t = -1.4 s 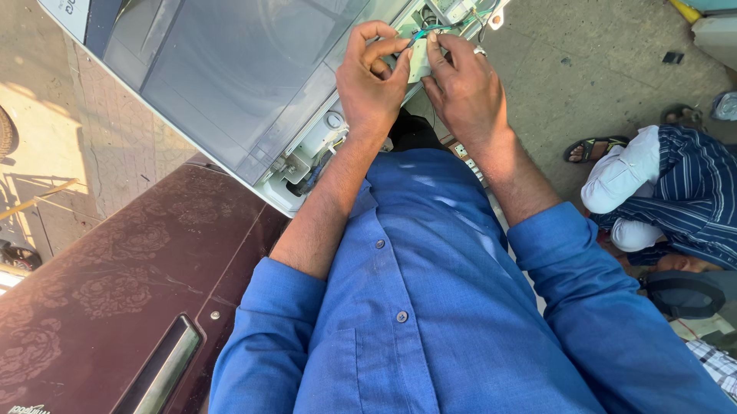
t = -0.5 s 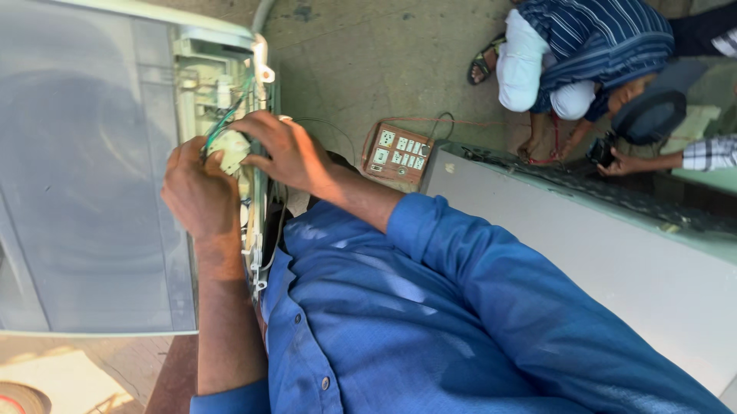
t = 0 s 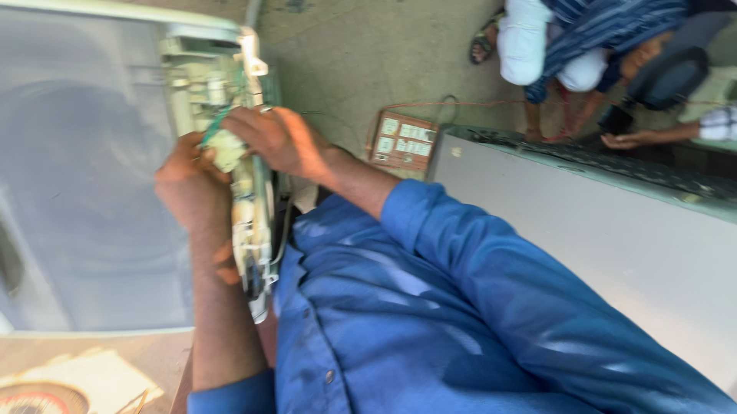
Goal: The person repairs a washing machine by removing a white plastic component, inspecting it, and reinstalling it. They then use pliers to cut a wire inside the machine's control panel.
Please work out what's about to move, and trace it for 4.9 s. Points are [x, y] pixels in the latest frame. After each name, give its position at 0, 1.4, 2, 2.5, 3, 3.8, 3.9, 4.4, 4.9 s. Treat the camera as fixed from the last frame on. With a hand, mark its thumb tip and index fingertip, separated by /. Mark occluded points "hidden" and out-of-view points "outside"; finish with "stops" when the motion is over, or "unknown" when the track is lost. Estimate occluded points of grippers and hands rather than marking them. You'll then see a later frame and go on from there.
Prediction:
white plastic pressure switch: [226, 148] [241, 142] [243, 156] [249, 149] [248, 147] [245, 148] [244, 148] [246, 148] [236, 146]
left hand: [209, 149]/[206, 137] [222, 152]/[214, 142] [241, 173]/[209, 158] [244, 170]/[209, 160] [238, 170]/[227, 179] [226, 164]/[222, 174] [226, 164]/[223, 174] [231, 165]/[219, 158] [223, 150]/[219, 130]
right hand: [250, 149]/[227, 116] [263, 149]/[255, 119] [258, 168]/[254, 132] [272, 156]/[264, 128] [271, 146]/[261, 122] [263, 158]/[261, 123] [262, 159]/[260, 123] [253, 162]/[248, 137] [274, 149]/[264, 126]

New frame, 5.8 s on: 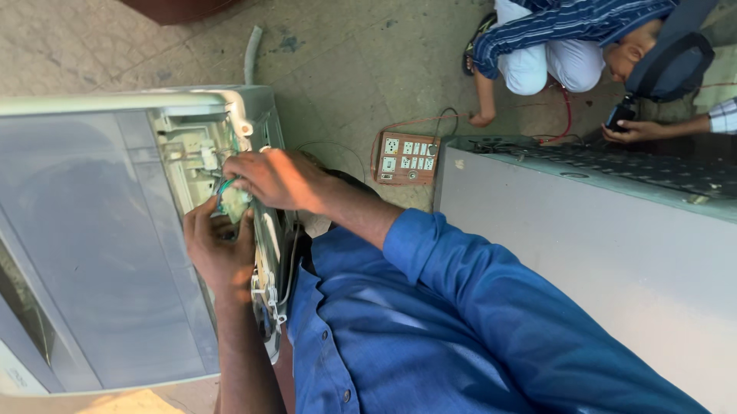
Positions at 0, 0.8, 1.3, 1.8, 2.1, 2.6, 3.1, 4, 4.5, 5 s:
white plastic pressure switch: [235, 200] [224, 199] [220, 194] [214, 191] [221, 182] [217, 185] [217, 182] [211, 193] [219, 235] [217, 237]
left hand: [252, 215]/[222, 199] [234, 205]/[210, 196] [224, 195]/[202, 194] [207, 197]/[193, 188] [214, 192]/[203, 191] [205, 193]/[201, 189] [207, 194]/[197, 177] [208, 208]/[177, 184] [207, 252]/[202, 250] [216, 260]/[208, 259]
right hand: [231, 186]/[230, 174] [238, 200]/[216, 175] [240, 210]/[214, 174] [233, 203]/[219, 168] [242, 197]/[228, 164] [237, 183]/[216, 171] [239, 191]/[224, 166] [220, 213]/[231, 182] [239, 250]/[226, 205] [236, 256]/[210, 210]

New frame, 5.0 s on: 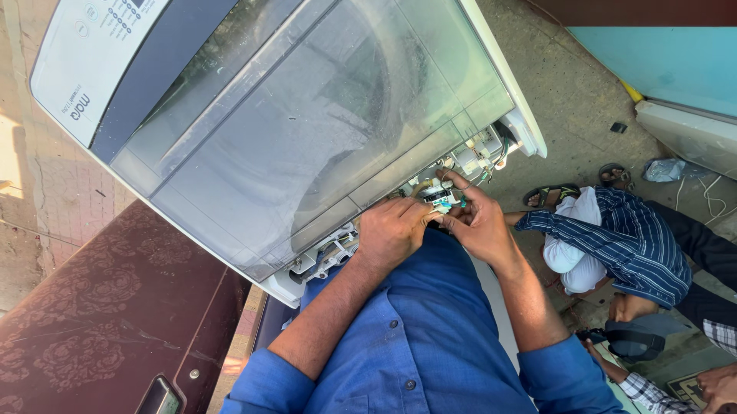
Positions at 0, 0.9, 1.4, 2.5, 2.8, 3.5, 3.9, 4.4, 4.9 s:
white plastic pressure switch: [441, 197] [442, 191] [449, 193] [440, 177] [436, 174] [444, 169] [443, 180] stops
left hand: [429, 214]/[428, 209] [426, 205]/[428, 193] [438, 222]/[439, 210] [430, 188]/[421, 185] [418, 174]/[421, 175] [436, 215]/[433, 156] [429, 205]/[435, 162] [418, 189]/[424, 154] [414, 181]/[420, 153]
right hand: [435, 220]/[443, 170] [439, 205]/[452, 171] [448, 204]/[458, 172] [428, 194]/[464, 164] [427, 196]/[449, 164] [436, 184]/[454, 177] [443, 207]/[458, 162] [446, 208]/[439, 156] [442, 197]/[439, 156]

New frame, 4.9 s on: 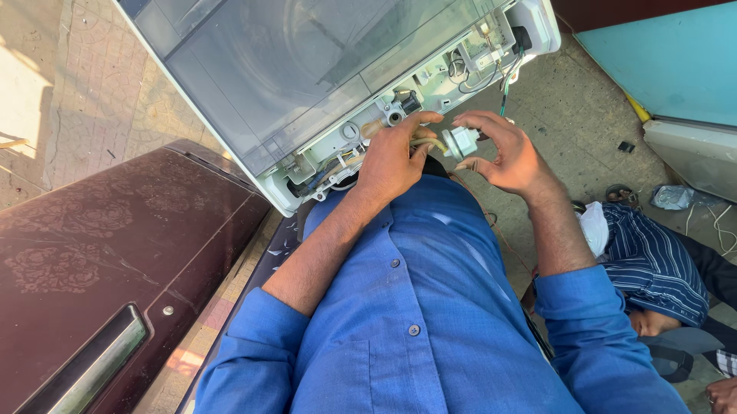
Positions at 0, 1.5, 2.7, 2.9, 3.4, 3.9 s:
white plastic pressure switch: [461, 141] [456, 122] [445, 84] [449, 87] stops
left hand: [430, 148]/[437, 117] [412, 163]/[415, 131] [426, 181]/[427, 121] [425, 180]/[429, 120] [423, 177]/[433, 117] [417, 168]/[432, 116]
right hand: [458, 166]/[456, 121] [442, 138]/[473, 117] [445, 107]/[449, 83] [453, 106]/[458, 89] [455, 106]/[458, 77] [458, 106]/[460, 85]

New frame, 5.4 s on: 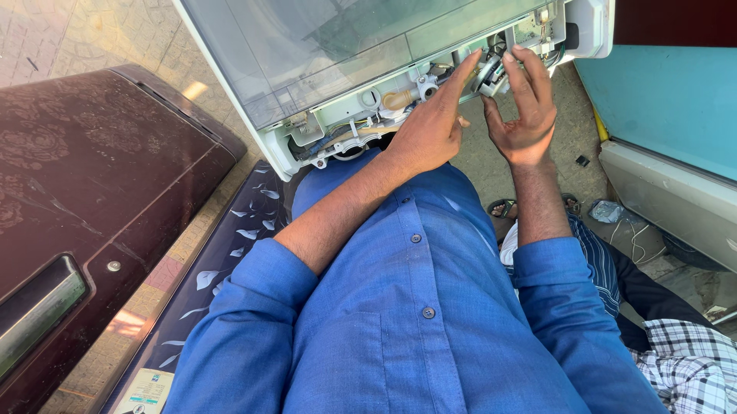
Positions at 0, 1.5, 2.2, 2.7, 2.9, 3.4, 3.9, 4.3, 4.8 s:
white plastic pressure switch: [493, 76] [488, 70] [482, 70] [494, 69] [497, 65] [498, 60] [496, 65] [497, 73] [498, 88]
left hand: [452, 123]/[474, 50] [445, 138]/[468, 95] [437, 136]/[463, 92] [451, 145]/[475, 90] [454, 146]/[479, 81] [452, 139]/[476, 66] [463, 150]/[477, 73] [458, 156]/[478, 81] [456, 160]/[477, 99]
right hand: [483, 97]/[504, 58] [495, 83]/[492, 54] [490, 88]/[483, 55] [490, 90]/[502, 64] [491, 86]/[504, 60] [491, 87]/[496, 53] [488, 85]/[498, 56] [488, 97]/[497, 64] [504, 104]/[496, 79]

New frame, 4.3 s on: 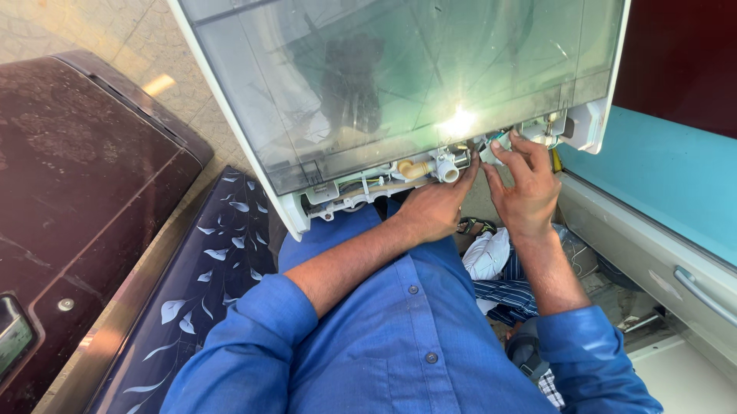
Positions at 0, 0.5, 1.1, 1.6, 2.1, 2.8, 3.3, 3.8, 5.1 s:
white plastic pressure switch: [494, 149] [492, 159] [494, 157] [511, 136] [512, 137] [505, 139] [503, 137] [491, 139] [492, 147]
left hand: [455, 212]/[474, 150] [454, 217]/[472, 164] [467, 218]/[476, 164] [476, 209]/[487, 144] [481, 211]/[489, 143] [479, 217]/[478, 146] [483, 220]/[478, 157] [477, 214]/[465, 153] [467, 199]/[489, 151]
right hand: [485, 167]/[496, 144] [497, 172]/[492, 153] [500, 168]/[493, 153] [500, 155]/[537, 120] [501, 153]/[533, 120] [490, 151]/[526, 123] [489, 147]/[519, 124] [481, 151]/[504, 132] [482, 163]/[529, 131]

